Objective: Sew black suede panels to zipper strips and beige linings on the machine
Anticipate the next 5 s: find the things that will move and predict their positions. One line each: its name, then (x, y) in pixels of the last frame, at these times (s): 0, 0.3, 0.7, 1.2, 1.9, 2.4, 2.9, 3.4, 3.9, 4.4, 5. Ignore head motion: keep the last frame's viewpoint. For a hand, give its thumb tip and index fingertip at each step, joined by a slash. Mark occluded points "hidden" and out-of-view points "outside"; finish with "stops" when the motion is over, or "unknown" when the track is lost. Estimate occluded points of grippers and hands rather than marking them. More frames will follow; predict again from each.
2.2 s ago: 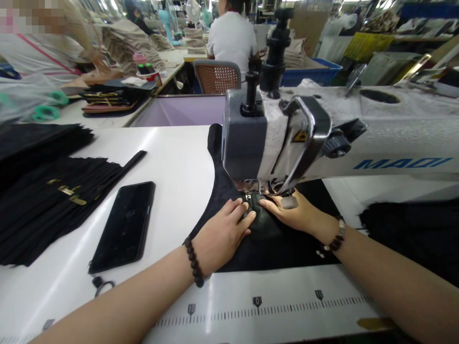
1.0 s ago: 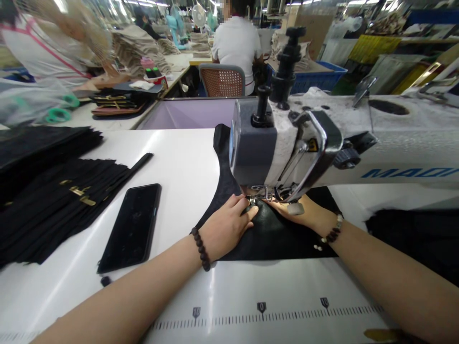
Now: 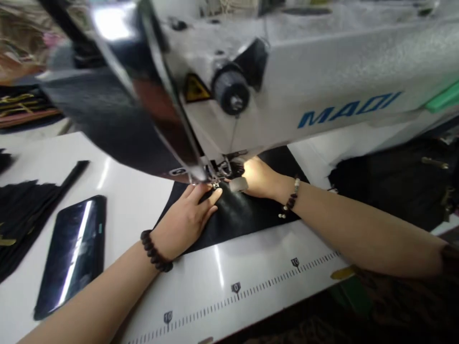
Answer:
black suede panel with zipper: (240, 208) (238, 208) (254, 225) (259, 219) (265, 227) (268, 223) stops
left hand: (216, 206)/(226, 192) (208, 206)/(219, 193) (214, 218)/(218, 202) (225, 233)/(223, 202) (220, 222)/(220, 198) (226, 225)/(218, 195) stops

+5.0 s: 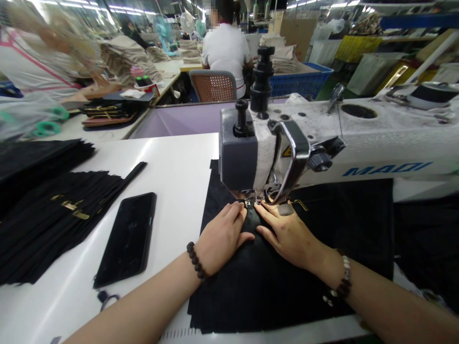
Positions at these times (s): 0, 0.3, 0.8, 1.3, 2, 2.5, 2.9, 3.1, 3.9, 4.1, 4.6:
black suede panel with zipper: (293, 247) (291, 246) (291, 242) (289, 243) (295, 243) (289, 242) (317, 283) (320, 288) (320, 292) (321, 293) (312, 302)
left hand: (254, 239)/(247, 214) (253, 237)/(247, 211) (253, 235)/(246, 209) (254, 234)/(246, 208) (255, 235)/(246, 208) (254, 234)/(247, 209) (262, 321)/(250, 279) (262, 337)/(249, 293) (258, 331)/(250, 291) (258, 328)/(251, 280) outside/(238, 298)
right hand: (260, 225)/(254, 206) (260, 223)/(254, 206) (259, 221)/(253, 204) (259, 220)/(256, 208) (259, 221)/(254, 206) (258, 221)/(255, 205) (274, 293)/(260, 266) (275, 308)/(260, 278) (275, 312)/(249, 293) (273, 315)/(249, 298) (274, 341)/(259, 310)

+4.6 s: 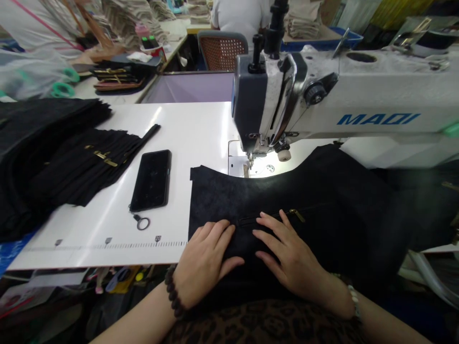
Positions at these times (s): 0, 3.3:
black suede panel with zipper: (294, 229) (308, 252)
left hand: (245, 258)/(237, 226) (256, 302)/(256, 304)
right hand: (262, 250)/(253, 233) (291, 248)/(284, 247)

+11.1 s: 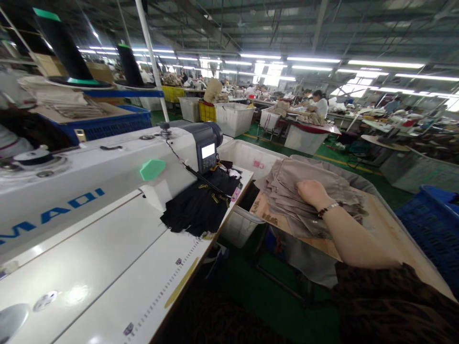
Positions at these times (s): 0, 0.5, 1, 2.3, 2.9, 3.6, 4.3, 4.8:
beige lining piece: (308, 186) (331, 154) outside outside outside (107, 328) outside (85, 339)
right hand: (296, 190)/(301, 190) (326, 157)/(321, 157) outside (158, 313)/(165, 315) (163, 309)/(167, 309) outside outside outside

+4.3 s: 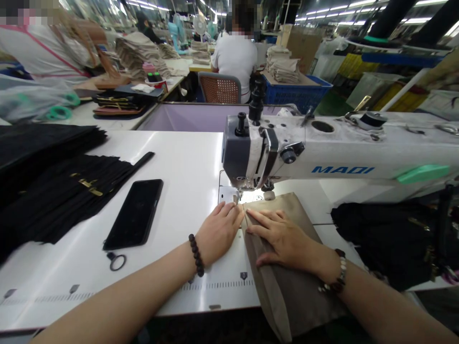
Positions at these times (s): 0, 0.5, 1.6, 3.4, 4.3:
beige lining piece: (290, 263) (277, 242) (276, 240) hidden (278, 241)
left hand: (238, 223)/(247, 212) (232, 210)/(239, 202) (253, 333)/(266, 313) unknown
right hand: (256, 267)/(247, 231) (244, 242)/(241, 214) (244, 245)/(239, 216) (426, 234)/(407, 222) (256, 253)/(240, 250)

